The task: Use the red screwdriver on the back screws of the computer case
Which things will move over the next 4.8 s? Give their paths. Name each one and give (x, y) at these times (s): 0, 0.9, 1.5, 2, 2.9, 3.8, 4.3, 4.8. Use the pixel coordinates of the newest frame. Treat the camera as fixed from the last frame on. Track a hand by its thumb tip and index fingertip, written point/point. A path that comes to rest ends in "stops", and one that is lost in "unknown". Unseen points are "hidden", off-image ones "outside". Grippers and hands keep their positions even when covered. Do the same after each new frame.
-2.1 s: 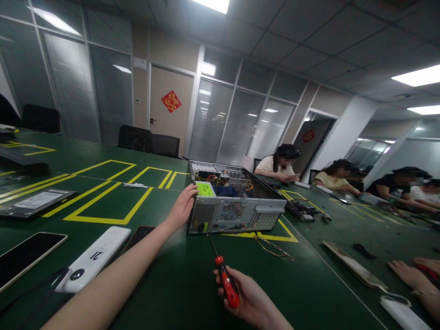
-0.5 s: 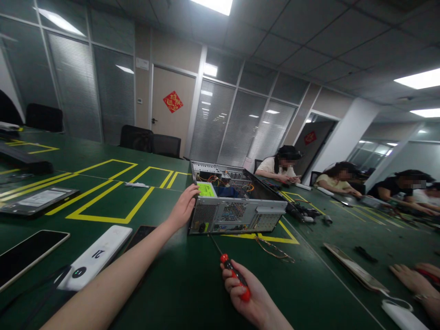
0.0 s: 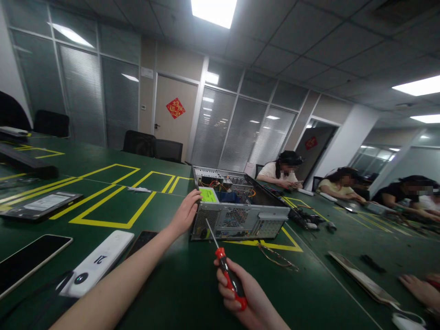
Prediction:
red and black screwdriver: (225, 265) (221, 254) (216, 255) (215, 256) (215, 256) (218, 255) (232, 258) (229, 256)
right hand: (226, 257)/(217, 264) (220, 246)/(219, 255) (217, 247)/(212, 252) (215, 247)/(210, 254) (217, 246)/(210, 256) (221, 245)/(212, 251) (236, 247)/(225, 250) (239, 258)/(222, 246)

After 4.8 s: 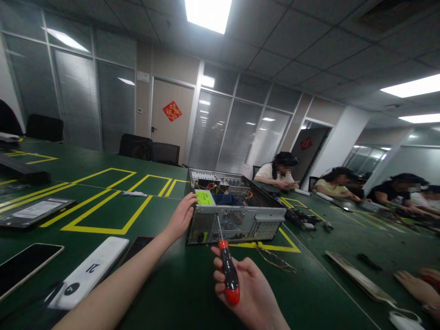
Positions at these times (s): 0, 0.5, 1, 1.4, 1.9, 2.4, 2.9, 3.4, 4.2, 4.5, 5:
red and black screwdriver: (226, 258) (232, 255) (219, 256) (231, 257) (222, 259) (220, 257) (200, 289) (197, 284) (201, 267) (201, 267) (210, 256)
right hand: (236, 261)/(219, 249) (243, 255)/(225, 258) (232, 290)/(214, 254) (236, 262)/(225, 263) (231, 266)/(214, 249) (227, 266)/(216, 249) (205, 299)/(194, 288) (199, 296)/(192, 281) (200, 282)/(197, 257) (203, 278)/(197, 259) (219, 252)/(201, 255)

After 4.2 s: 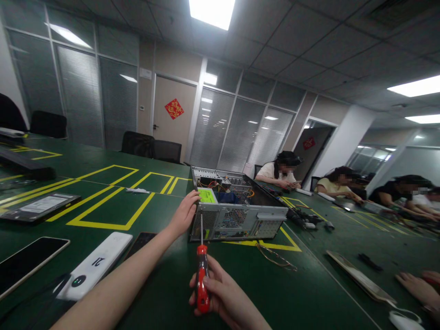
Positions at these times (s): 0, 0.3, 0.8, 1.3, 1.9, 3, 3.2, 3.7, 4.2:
red and black screwdriver: (203, 263) (203, 263) (213, 253) (213, 251) (203, 252) (221, 248) (221, 247) (236, 246) (243, 247)
right hand: (203, 278)/(199, 253) (205, 273)/(199, 256) (221, 249)/(203, 251) (225, 256)/(207, 260) (213, 267)/(197, 254) (223, 266)/(217, 243) (224, 267)/(217, 247) (238, 262)/(238, 248) (245, 259)/(246, 249)

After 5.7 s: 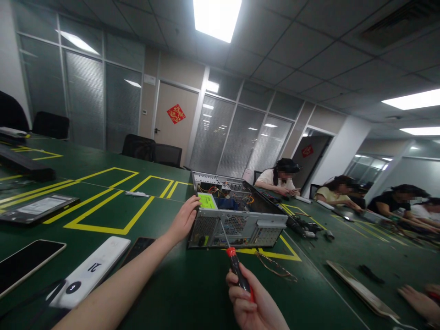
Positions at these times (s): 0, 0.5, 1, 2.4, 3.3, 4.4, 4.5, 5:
red and black screwdriver: (234, 263) (231, 270) (218, 265) (217, 262) (216, 264) stops
right hand: (239, 263)/(235, 272) (237, 264)/(226, 272) (224, 257)/(214, 268) (221, 254)/(218, 267) (220, 254)/(212, 264) (218, 257)/(213, 269) (218, 257)/(209, 268) (218, 255)/(209, 266)

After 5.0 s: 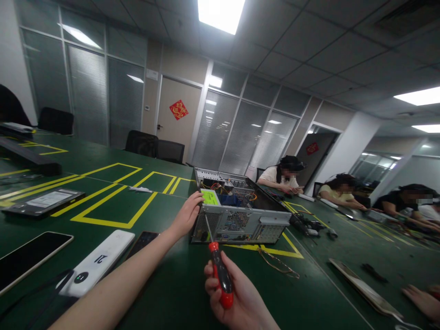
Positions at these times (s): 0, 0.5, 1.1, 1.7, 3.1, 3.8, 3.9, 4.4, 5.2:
red and black screwdriver: (217, 259) (221, 258) (211, 282) (210, 282) (196, 282) (191, 283) (194, 281) (202, 283) (211, 286)
right hand: (221, 251)/(212, 261) (227, 250)/(218, 260) (213, 271)/(204, 284) (214, 270)/(205, 285) (204, 307)/(194, 288) (203, 313)/(189, 286) (204, 299)/(190, 288) (210, 281)/(195, 286) (211, 290)/(203, 286)

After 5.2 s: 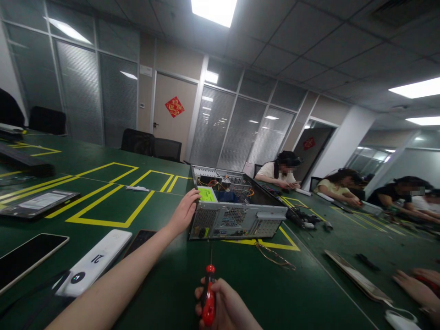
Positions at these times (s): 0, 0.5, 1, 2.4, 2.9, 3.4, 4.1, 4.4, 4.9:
red and black screwdriver: (210, 280) (210, 278) (210, 278) (227, 275) (229, 270) (228, 271) (230, 270) (229, 270) (226, 272)
right hand: (210, 284)/(202, 281) (212, 280)/(203, 276) (211, 282)/(201, 277) (229, 295)/(225, 268) (229, 281)/(233, 258) (234, 276)/(235, 259) (232, 279)/(240, 254) (232, 284)/(234, 256) (238, 297)/(221, 275)

